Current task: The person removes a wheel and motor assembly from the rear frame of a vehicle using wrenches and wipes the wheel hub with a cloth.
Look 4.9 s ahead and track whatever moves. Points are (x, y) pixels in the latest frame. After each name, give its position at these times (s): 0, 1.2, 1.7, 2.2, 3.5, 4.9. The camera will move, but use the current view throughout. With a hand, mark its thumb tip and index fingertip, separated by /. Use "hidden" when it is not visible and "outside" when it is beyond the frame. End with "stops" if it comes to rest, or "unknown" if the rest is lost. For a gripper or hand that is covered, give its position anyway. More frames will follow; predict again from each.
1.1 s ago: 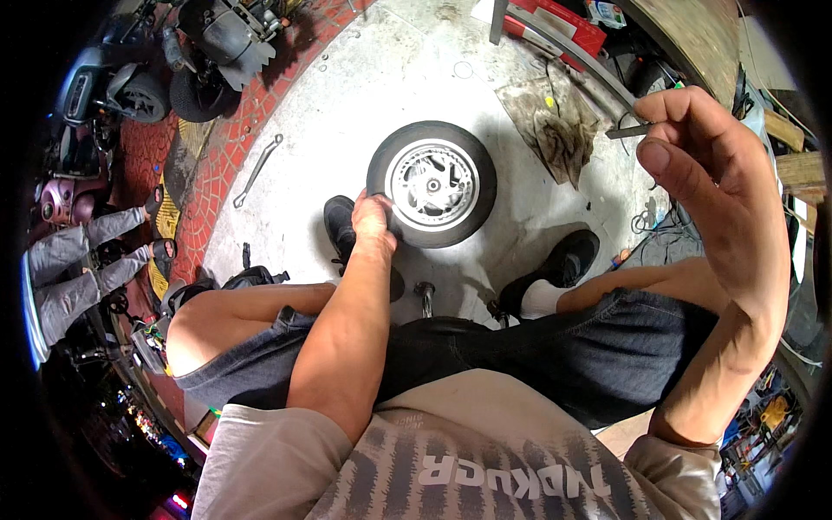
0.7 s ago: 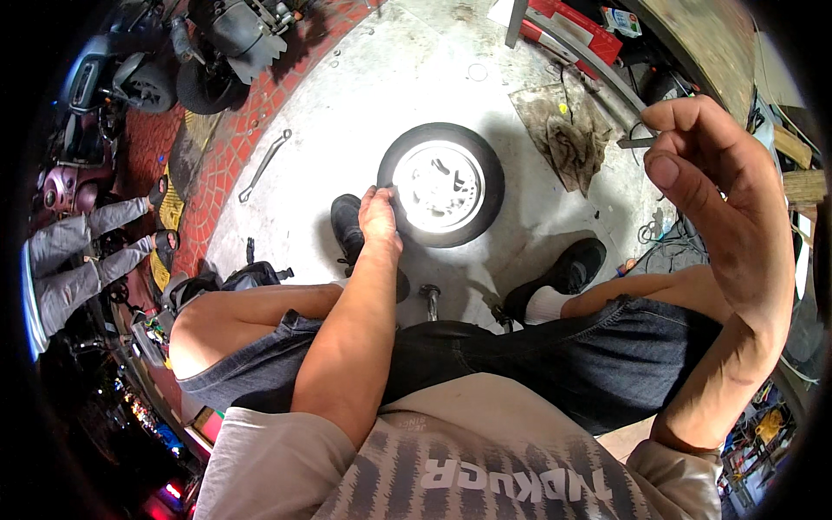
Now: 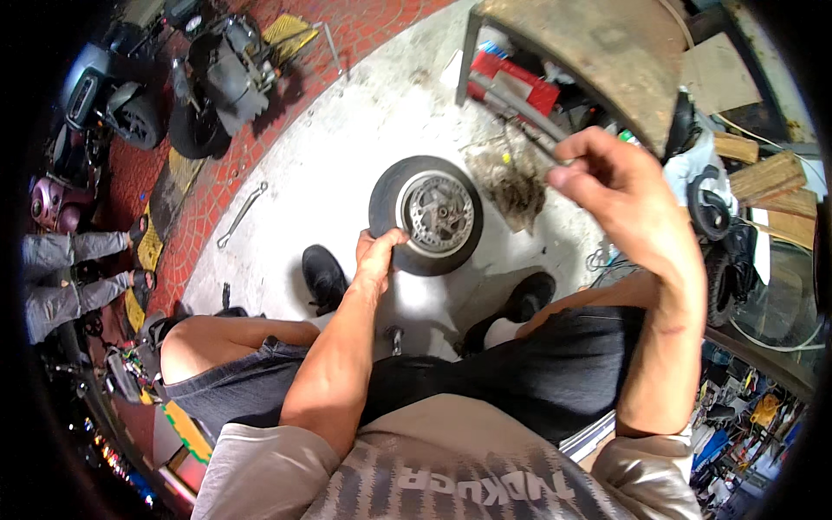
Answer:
small wheel with black tire and brake disc: (426, 216) (567, 44) (597, 39) (620, 35) (585, 39) (612, 27)
dirty brown cloth rag: (507, 185) (486, 208) (566, 192) (579, 149) (569, 226) (662, 67)
left hand: (401, 233)/(389, 230) (517, 4)/outside outside outside outside outside
right hand: (556, 179)/(569, 175) (518, 227)/(527, 230) (649, 201)/(646, 203) (673, 70)/(675, 71) (627, 260)/(622, 273) (660, 42)/(660, 35)

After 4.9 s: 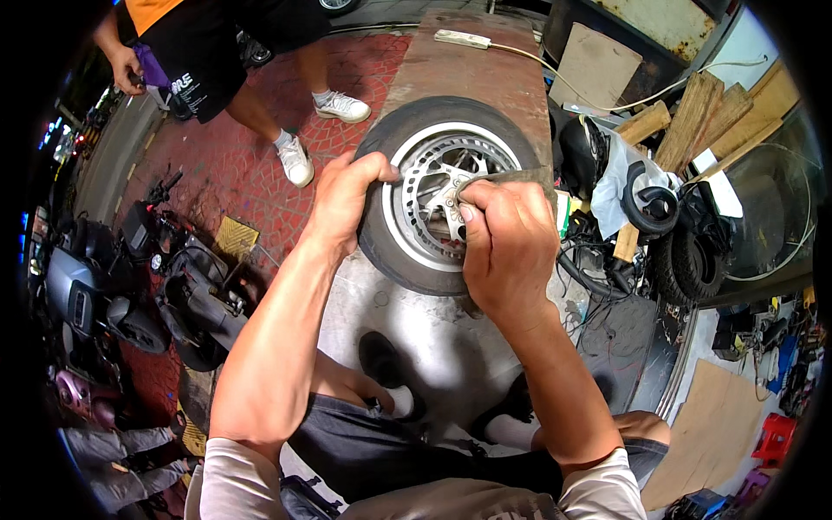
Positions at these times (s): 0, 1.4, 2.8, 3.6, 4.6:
dirty brown cloth rag: (514, 179) (488, 207) (489, 195) (492, 199) (504, 231)
left hand: (387, 167)/(393, 164) (378, 166)/(389, 170) (395, 158)/(400, 156) (403, 159)/(406, 157) (380, 160)/(390, 166)
right hand: (474, 209)/(473, 198) (497, 221)/(496, 207) (478, 221)/(476, 199) (500, 214)/(507, 207) (530, 193)/(521, 185)

